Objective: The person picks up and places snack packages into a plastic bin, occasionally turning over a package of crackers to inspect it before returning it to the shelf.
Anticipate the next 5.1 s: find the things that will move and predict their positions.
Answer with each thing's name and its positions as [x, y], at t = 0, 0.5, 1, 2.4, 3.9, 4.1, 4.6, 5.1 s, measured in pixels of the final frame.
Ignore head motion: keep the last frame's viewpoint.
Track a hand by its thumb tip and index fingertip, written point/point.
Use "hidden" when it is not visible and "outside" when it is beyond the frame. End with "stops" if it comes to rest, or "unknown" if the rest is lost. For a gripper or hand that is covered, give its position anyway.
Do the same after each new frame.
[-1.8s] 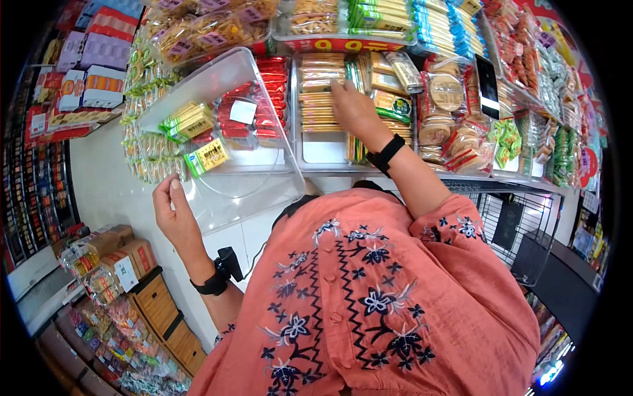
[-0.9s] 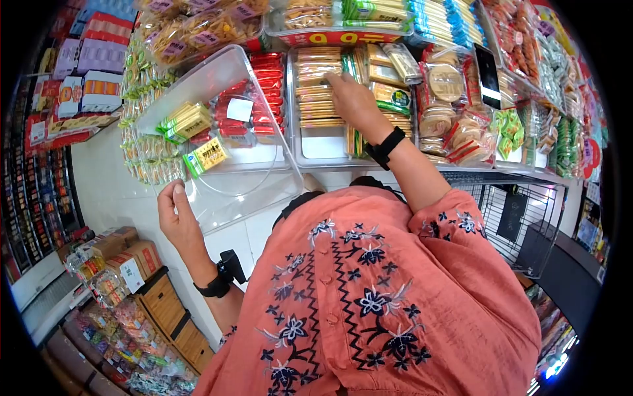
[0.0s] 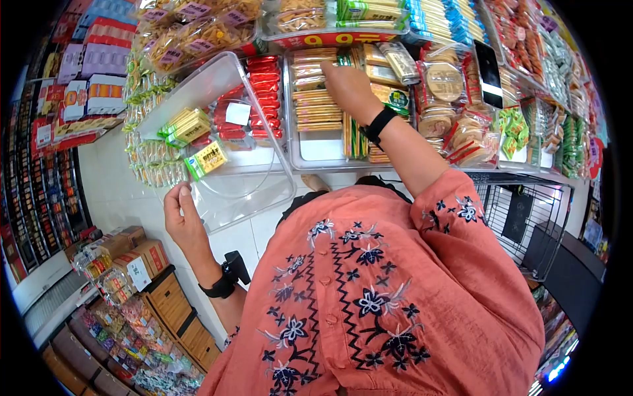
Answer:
left hand: [182, 190]/[186, 186] [184, 189]/[187, 185] [185, 190]/[188, 185] [187, 188]/[189, 183] [188, 189]/[191, 186] [189, 189]/[190, 184] [169, 168]/[161, 157] [203, 162]/[199, 150]
right hand: [334, 77]/[327, 70] [329, 78]/[329, 76] [332, 69]/[335, 64] [331, 82]/[330, 80] [330, 77]/[327, 69] [331, 78]/[328, 71] [322, 75]/[323, 60] [317, 86]/[321, 68]

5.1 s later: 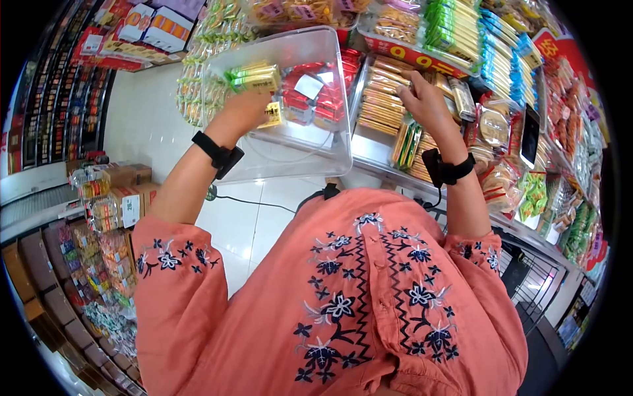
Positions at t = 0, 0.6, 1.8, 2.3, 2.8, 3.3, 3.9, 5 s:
green and yellow soda cracker pack: [267, 115] [274, 116] [461, 61] [476, 71] [480, 75] [484, 83] [476, 75] outside
left hand: [262, 114]/[263, 102] [267, 121]/[266, 105] [411, 43]/[401, 31] [444, 62]/[442, 55] [442, 64]/[440, 56] [449, 63]/[432, 51] [434, 71]/[430, 53] [364, 58]/[355, 44]
right hand: [399, 88]/[404, 76] [407, 98]/[409, 86] [499, 71]/[479, 62] [512, 81]/[493, 79] [515, 85]/[504, 87] [515, 85]/[498, 86] [499, 87]/[496, 71] outside

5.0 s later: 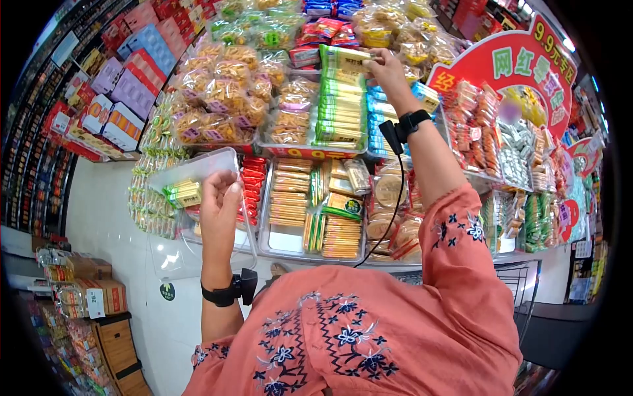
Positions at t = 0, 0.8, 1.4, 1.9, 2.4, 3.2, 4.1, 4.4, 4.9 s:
green and yellow soda cracker pack: [187, 198] [187, 198] [187, 198] [187, 198] [187, 198] [196, 211] [197, 217] [192, 214] [258, 212]
left hand: [233, 185]/[231, 172] [231, 189]/[227, 180] [231, 198]/[229, 189] [194, 207]/[193, 198] [181, 199]/[183, 192] [189, 201]/[190, 196] [193, 217]/[190, 207] [186, 209]/[190, 205] [241, 199]/[244, 186]
right hand: [364, 62]/[366, 54] [358, 74]/[363, 68] [356, 77]/[369, 68] [358, 70]/[370, 66] [281, 157]/[278, 156] [283, 202]/[281, 202] [283, 211]/[282, 211] [269, 207]/[266, 206] [287, 196]/[278, 197]

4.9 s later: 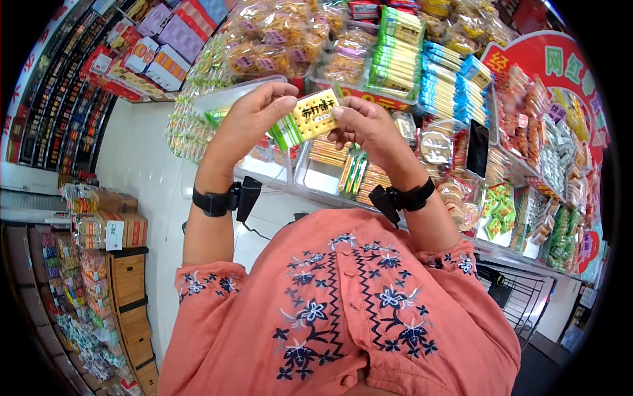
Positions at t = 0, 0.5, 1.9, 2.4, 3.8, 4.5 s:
green and yellow soda cracker pack: [306, 119] [354, 102] [382, 63] [411, 24] [404, 29] [402, 31]
left hand: [291, 99]/[295, 94] [326, 106]/[324, 102] [319, 102]/[319, 93] [309, 112]/[308, 104] [299, 120]/[299, 114] [228, 109]/[230, 102]
right hand: [339, 107]/[328, 111] [390, 103]/[380, 101] [405, 79]/[406, 68] [425, 31]/[429, 27] [417, 40]/[430, 37] [381, 78]/[378, 80]

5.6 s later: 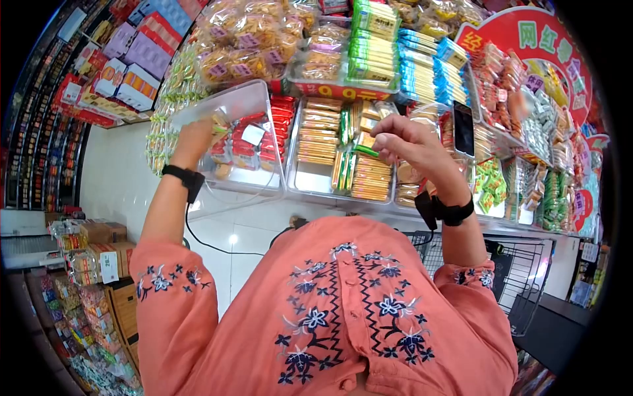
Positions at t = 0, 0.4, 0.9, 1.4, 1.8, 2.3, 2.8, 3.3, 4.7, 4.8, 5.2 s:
green and yellow soda cracker pack: [217, 129] [267, 122] [370, 117] [382, 105] [384, 105] [381, 106] [383, 104] [388, 111] [379, 17] [378, 19] [376, 25]
left hand: [209, 132]/[209, 125] [256, 110]/[258, 100] [347, 109]/[342, 101] [364, 118]/[359, 111] [362, 117]/[357, 110] [362, 114]/[358, 107] [370, 117]/[360, 104] [370, 120]/[365, 99] [291, 105]/[287, 94] [292, 106]/[288, 96] [304, 105]/[299, 96]
right hand: [382, 137]/[375, 137] [359, 118]/[348, 119] [402, 101]/[389, 102] [419, 103]/[406, 103] [427, 102]/[408, 103] [425, 104]/[407, 105] [420, 112]/[410, 105] [417, 120]/[425, 99] [396, 26]/[403, 28] [393, 29]/[401, 31] [393, 33]/[401, 35]

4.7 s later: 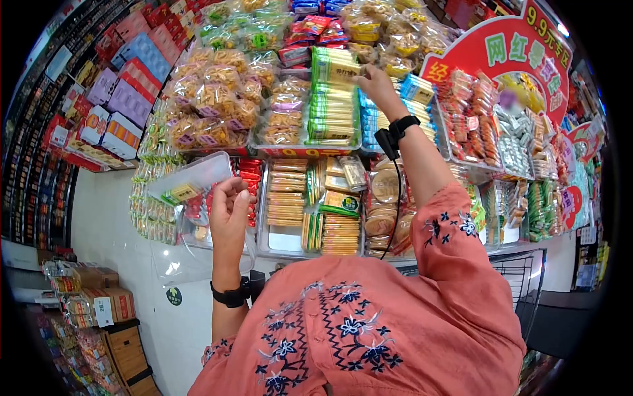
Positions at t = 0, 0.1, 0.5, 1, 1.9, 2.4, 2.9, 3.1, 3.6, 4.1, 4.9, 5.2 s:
green and yellow soda cracker pack: [180, 194] [180, 194] [180, 194] [180, 194] [180, 194] [180, 194] [187, 192] [188, 194] [185, 199] [258, 213] [300, 185] [301, 183]
left hand: [244, 192]/[241, 179] [246, 191]/[243, 179] [258, 188]/[254, 177] [263, 192]/[261, 181] [257, 202]/[255, 192] [172, 196]/[169, 186] [177, 197]/[177, 187] [180, 194]/[180, 187] [177, 199]/[176, 195] [247, 202]/[252, 187] [275, 199]/[271, 187] [277, 200]/[270, 186]
right hand: [352, 77]/[361, 77] [351, 81]/[359, 80] [352, 84]/[360, 83] [350, 84]/[359, 85] [356, 80]/[356, 68] [322, 109]/[321, 97] [303, 170]/[301, 159] [301, 177]/[298, 168] [291, 186]/[289, 178] [283, 188]/[276, 185] [332, 176]/[324, 173] [332, 176]/[324, 172]

